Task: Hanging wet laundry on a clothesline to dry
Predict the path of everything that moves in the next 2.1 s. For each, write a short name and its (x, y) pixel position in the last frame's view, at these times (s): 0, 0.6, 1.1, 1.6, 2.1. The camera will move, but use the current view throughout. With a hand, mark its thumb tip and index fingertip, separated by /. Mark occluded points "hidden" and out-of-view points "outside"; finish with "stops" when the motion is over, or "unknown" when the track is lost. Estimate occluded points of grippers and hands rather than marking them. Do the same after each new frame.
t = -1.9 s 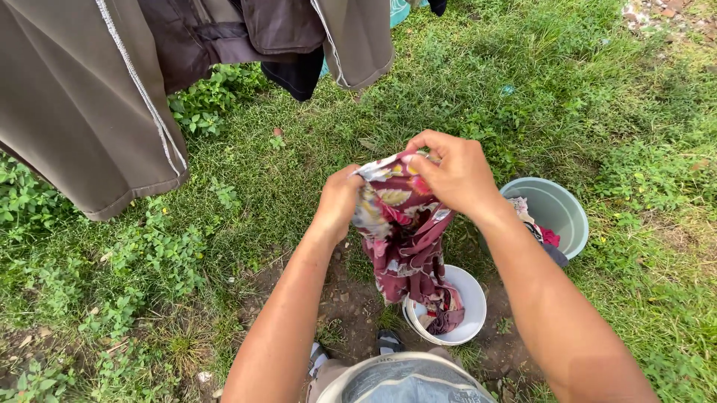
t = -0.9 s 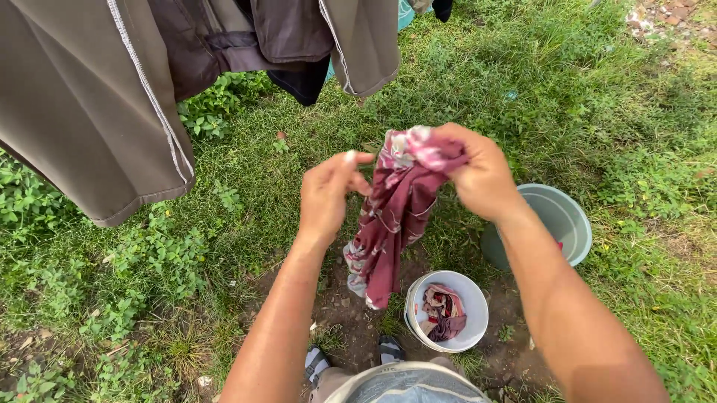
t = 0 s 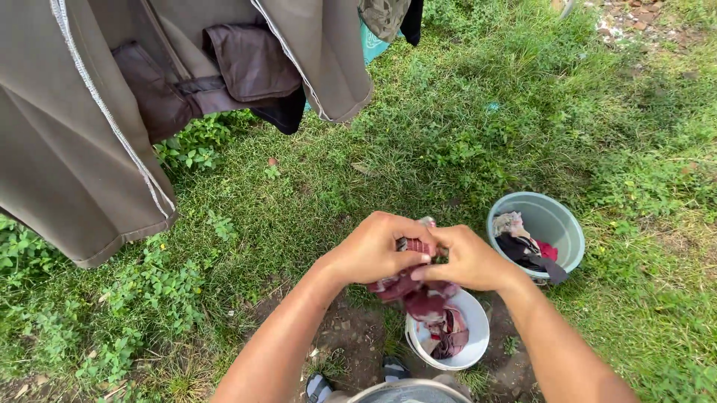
maroon floral shorts: (417, 280) (322, 265) (369, 277) (407, 253) (175, 276)
left hand: (427, 258)/(435, 252) (254, 228)/(257, 212) (323, 284)/(318, 283) (289, 272)/(287, 263) outside
right hand: (413, 281)/(428, 265) (388, 223)/(382, 227) (419, 167)/(421, 186) (503, 163)/(518, 174) (336, 121)/(359, 116)

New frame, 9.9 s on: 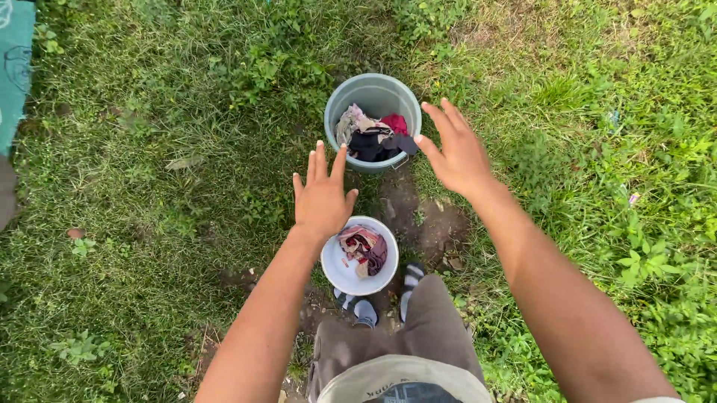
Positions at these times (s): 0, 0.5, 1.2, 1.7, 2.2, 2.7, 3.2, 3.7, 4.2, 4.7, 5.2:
black T-shirt: (381, 146) (381, 146) (381, 146) (393, 134) (380, 135) (379, 105) (330, 104) (199, 190) (219, 244) (213, 315) (139, 164)
left hand: (357, 195)/(344, 149) (370, 165)/(358, 139) (376, 159)/(365, 142) (367, 161)/(365, 168) (378, 159)/(381, 167) (345, 164)/(338, 158) (165, 140)/(168, 135) (73, 279)/(75, 274) (32, 286)/(49, 255) outside outside
right hand: (420, 140)/(424, 108) (412, 122)/(413, 112) (387, 165)/(386, 148) (409, 141)/(414, 148) (400, 148)/(409, 155) (444, 82)/(440, 81) (484, 8)/(484, 9) (403, 91)/(407, 100) (351, 85)/(327, 85) (329, 192)/(329, 170) outside

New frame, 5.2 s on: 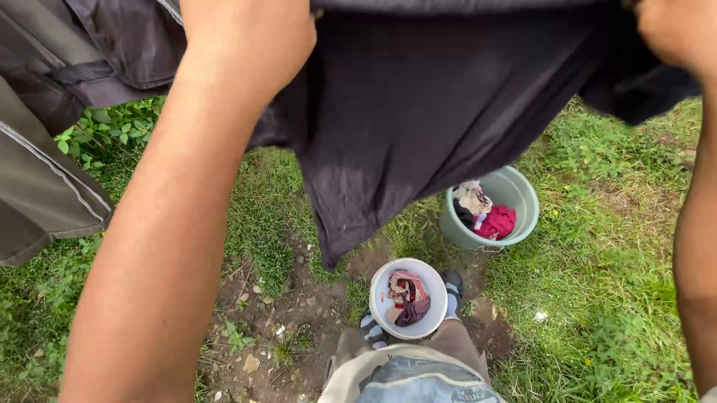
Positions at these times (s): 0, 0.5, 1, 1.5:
black T-shirt: (431, 101) (403, 271) (380, 205) (299, 236)
left hand: (329, 52)/(301, 38) (320, 189)/(309, 182) (241, 190)/(237, 177) (18, 314)/(53, 280)
right hand: (633, 30)/(637, 30) (493, 193)/(485, 186) (525, 154)/(523, 144) (454, 134)/(453, 124)

